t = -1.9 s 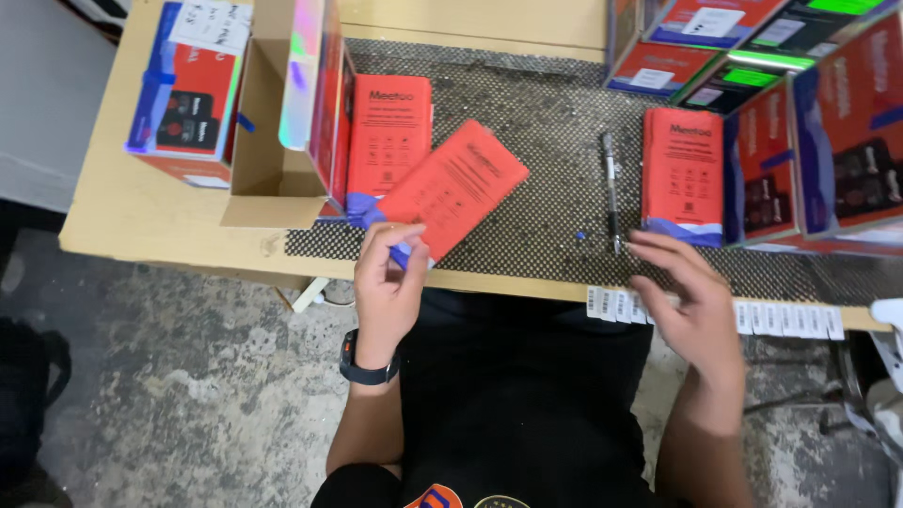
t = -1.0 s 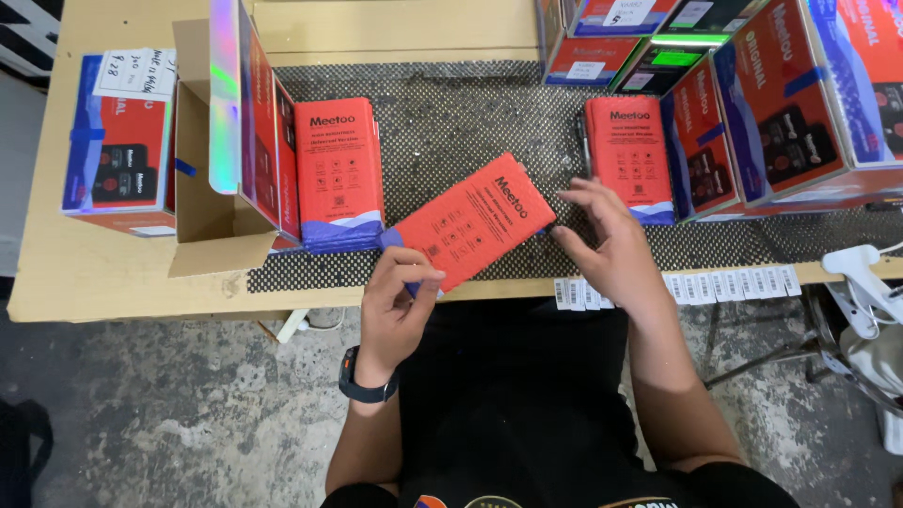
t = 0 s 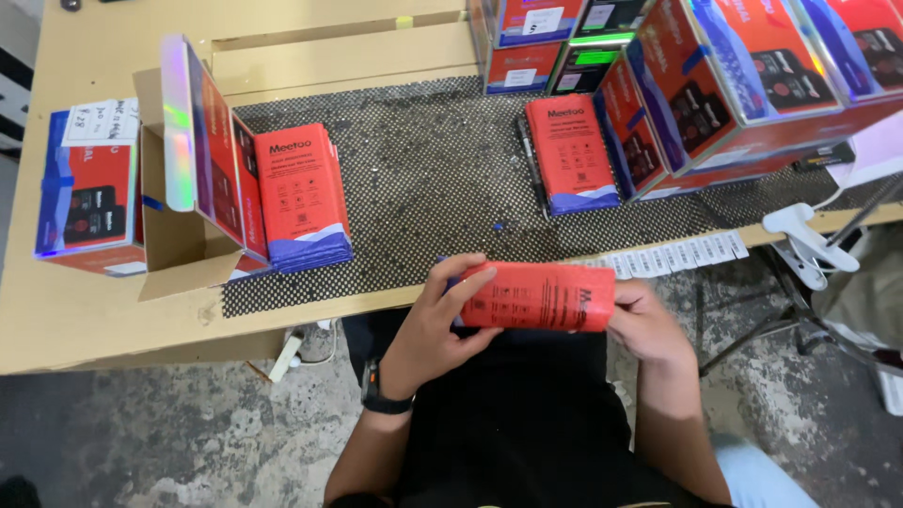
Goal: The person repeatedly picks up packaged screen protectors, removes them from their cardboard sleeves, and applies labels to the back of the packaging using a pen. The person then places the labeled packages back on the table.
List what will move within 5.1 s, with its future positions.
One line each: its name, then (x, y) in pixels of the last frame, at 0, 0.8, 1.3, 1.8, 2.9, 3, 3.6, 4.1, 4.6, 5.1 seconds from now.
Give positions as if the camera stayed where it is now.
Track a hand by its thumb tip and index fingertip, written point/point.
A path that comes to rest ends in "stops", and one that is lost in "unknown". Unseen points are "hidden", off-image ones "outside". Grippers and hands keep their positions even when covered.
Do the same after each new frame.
red Meetoo packaging sleeve: (531, 296) (445, 222) (434, 191) (408, 190) stops
phone screen with copper back: hidden (678, 229) (659, 234) (650, 237) (464, 113) (457, 120) (459, 135) (470, 147) (448, 148) (442, 146)
left hand: (504, 336)/(496, 277) (431, 273)/(411, 226) (454, 280)/(462, 243) (463, 270)/(470, 245) (475, 249)/(495, 134) (486, 276)/(453, 145) (477, 264)/(440, 169) (499, 286)/(460, 174) (467, 277)/(476, 156) (450, 282)/(416, 169)
right hand: (582, 307)/(579, 316) (732, 270)/(716, 244) (713, 270)/(696, 258) (703, 271)/(685, 248) (558, 223)/(518, 221) (506, 228)/(499, 234) (504, 254)/(492, 248) (534, 258)/(509, 242) (524, 243)/(525, 266) (531, 252)/(519, 258)

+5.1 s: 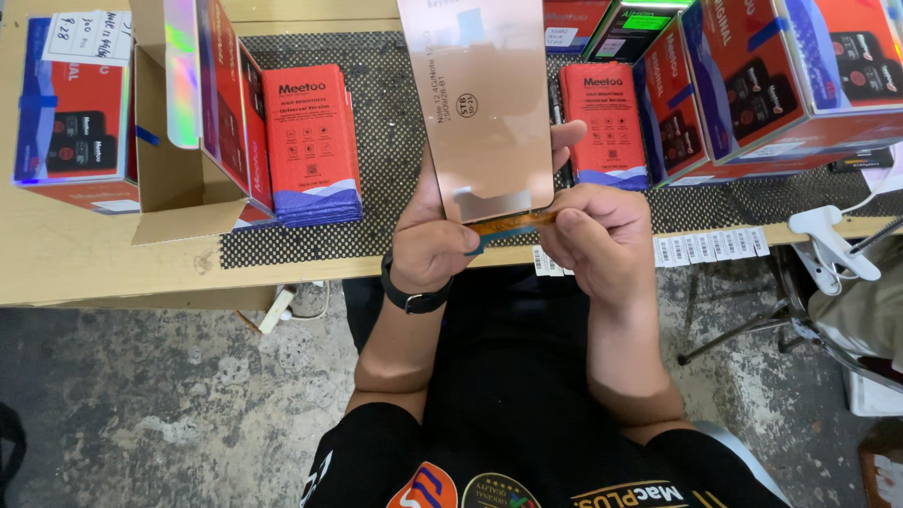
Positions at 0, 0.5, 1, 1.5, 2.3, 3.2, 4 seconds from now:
phone screen with copper back: (480, 96) (475, 91) (510, 107) (508, 110) (499, 105) (548, 129) (589, 149)
left hand: (471, 248)/(446, 120) (476, 222)/(473, 104) (538, 245)/(572, 166) (522, 228)/(548, 143) (506, 216)/(503, 121) (511, 199)/(521, 133) (555, 231)/(579, 187)
right hand: (563, 224)/(550, 229) (547, 240)/(581, 190) (571, 210)/(592, 209) (572, 241)/(583, 225) (560, 245)/(599, 183) (566, 265)/(623, 216) (682, 284)/(674, 256)

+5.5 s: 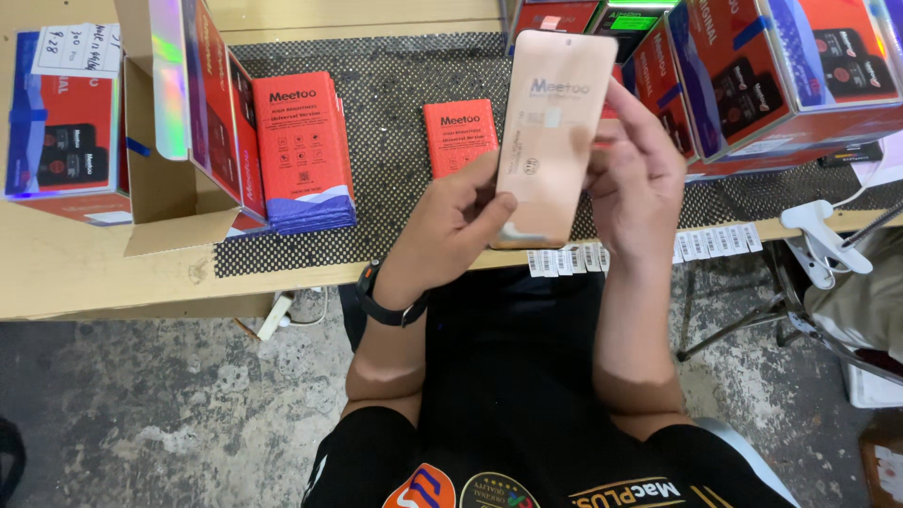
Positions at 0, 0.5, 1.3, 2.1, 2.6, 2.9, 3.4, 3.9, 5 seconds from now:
phone screen with copper back: (552, 138) (583, 117) (548, 177) (482, 257) (580, 142) (602, 127) (561, 95) (558, 92) (531, 87)
clear printed protective film: hidden hidden hidden hidden hidden hidden (561, 95) (558, 92) (515, 239)
left hand: (515, 203)/(533, 176) (571, 258)/(575, 168) (554, 299)/(565, 280) (436, 191)/(456, 166) (477, 220)/(513, 193) (543, 212)/(559, 208) (483, 156)/(478, 151) (488, 171)/(488, 145) (475, 181)/(461, 143)
right hand: (609, 145)/(608, 91) (595, 156)/(595, 114) (558, 188)/(554, 134) (505, 260)/(496, 202) (606, 169)/(624, 127) (631, 157)/(663, 98) (645, 129)/(640, 81) (678, 72)/(672, 86) (610, 304)/(611, 294)

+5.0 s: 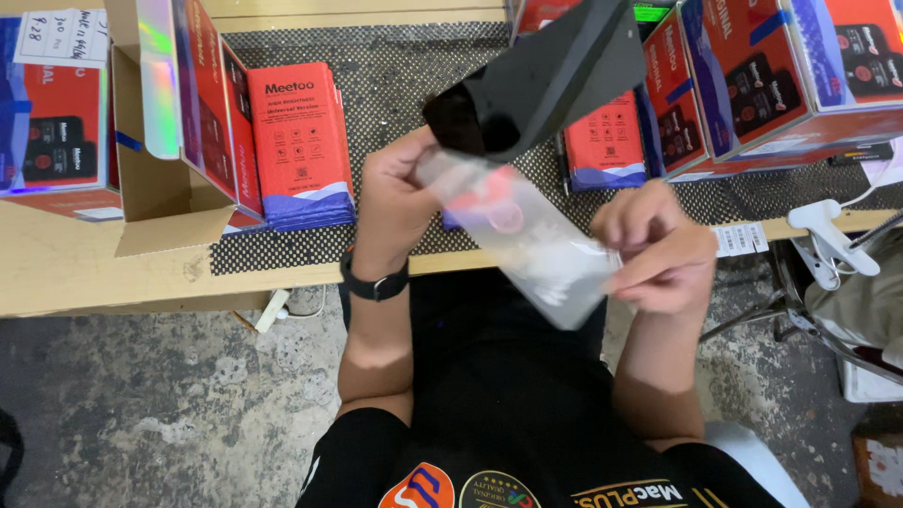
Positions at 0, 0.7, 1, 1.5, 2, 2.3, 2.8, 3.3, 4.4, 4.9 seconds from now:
phone screen with copper back: (539, 79) (553, 161) (549, 166) (553, 176) (550, 175) (549, 176) (557, 182) (558, 185) (556, 185) (562, 196)
clear printed protective film: (519, 237) (565, 259) (557, 262) (545, 270) (547, 271) (549, 271) (549, 272) (568, 248) (556, 185) (562, 196)
left hand: (479, 176)/(464, 137) (460, 231)/(458, 151) (449, 235)/(417, 145) (448, 226)/(420, 144) (445, 229)/(420, 147) (447, 233)/(420, 153) (450, 231)/(423, 151) (450, 228)/(429, 150) (448, 220)/(432, 140) (453, 220)/(447, 143)
right hand: (615, 305)/(616, 296) (673, 263)/(664, 258) (661, 269)/(656, 262) (670, 283)/(660, 280) (668, 279)/(657, 277) (668, 277)/(658, 274) (677, 285)/(666, 280) (671, 256)/(675, 265) (674, 227)/(702, 198) (671, 250)/(674, 238)

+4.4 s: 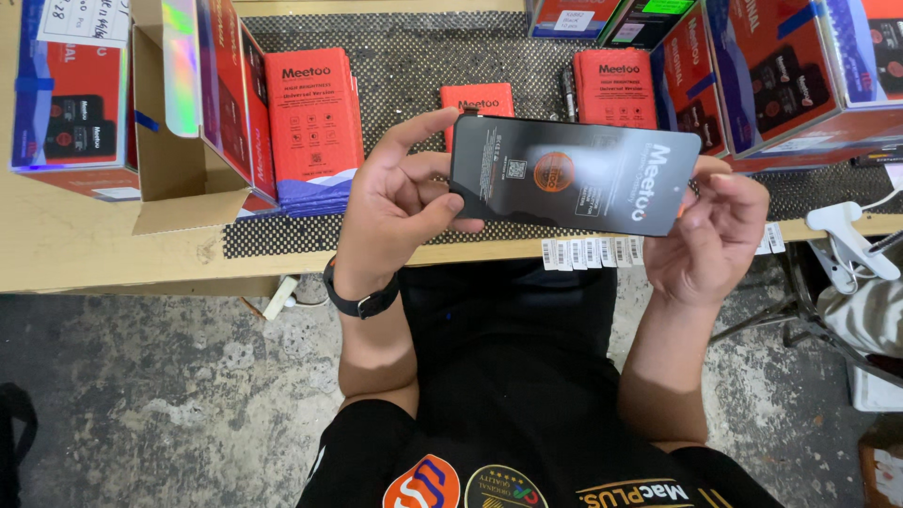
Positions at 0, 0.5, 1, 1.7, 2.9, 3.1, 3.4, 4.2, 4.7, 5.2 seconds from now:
phone screen with copper back: (573, 175) (580, 187) (577, 194) (569, 206) (572, 205) (563, 154) (565, 68) (581, 78) (586, 79) (599, 86)
clear printed protective film: (573, 175) (580, 187) (580, 191) (574, 192) (572, 205) (563, 154) (565, 68) (581, 78) (586, 79) (599, 86)
left hand: (463, 207)/(449, 126) (468, 207)/(465, 129) (472, 197)/(482, 146) (481, 178)/(488, 167) (480, 174)/(490, 166) (469, 157)/(472, 146) (517, 158)/(498, 138) (530, 183)/(502, 158) (546, 193)/(517, 159) (545, 193)/(521, 154)
right hand: (693, 222)/(722, 193) (689, 245)/(692, 233) (695, 232)/(693, 227) (694, 192)/(697, 192) (684, 242)/(689, 242) (706, 215)/(713, 218) (569, 232)/(570, 175) (694, 109)/(674, 69) (557, 175)/(569, 159) (591, 163)/(573, 157)

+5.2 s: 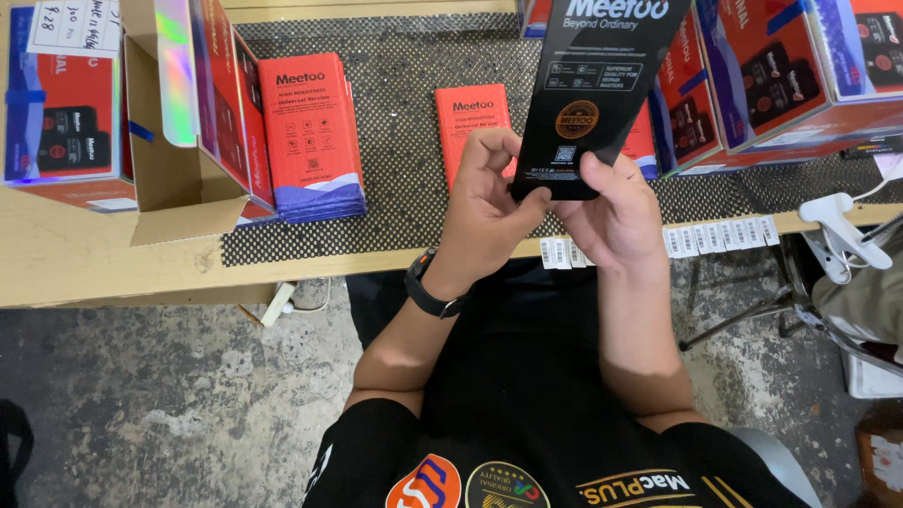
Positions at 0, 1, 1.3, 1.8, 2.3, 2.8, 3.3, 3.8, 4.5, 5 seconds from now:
phone screen with copper back: (590, 85) (589, 101) (581, 104) (613, 113) (575, 88) (500, 73) (476, 92) (503, 100) (522, 159) (449, 125)
clear printed protective film: (590, 85) (589, 101) (581, 104) (613, 113) (575, 88) hidden hidden hidden hidden hidden
left hand: (540, 192)/(515, 155) (541, 170)/(553, 141) (507, 164)/(529, 148) (551, 190)/(569, 158) (532, 171)/(542, 137) (513, 164)/(513, 102) (490, 216)/(480, 113) (517, 219)/(516, 122) (539, 181)/(540, 132) (469, 129)/(473, 105)
right hand: (585, 162)/(567, 156) (592, 168)/(592, 140) (584, 169)/(587, 135) (653, 115)/(641, 93) (598, 161)/(570, 124) (492, 213)/(518, 148) (502, 255)/(496, 221) (546, 199)/(525, 170) (609, 183)/(584, 152) (557, 319)/(553, 271)

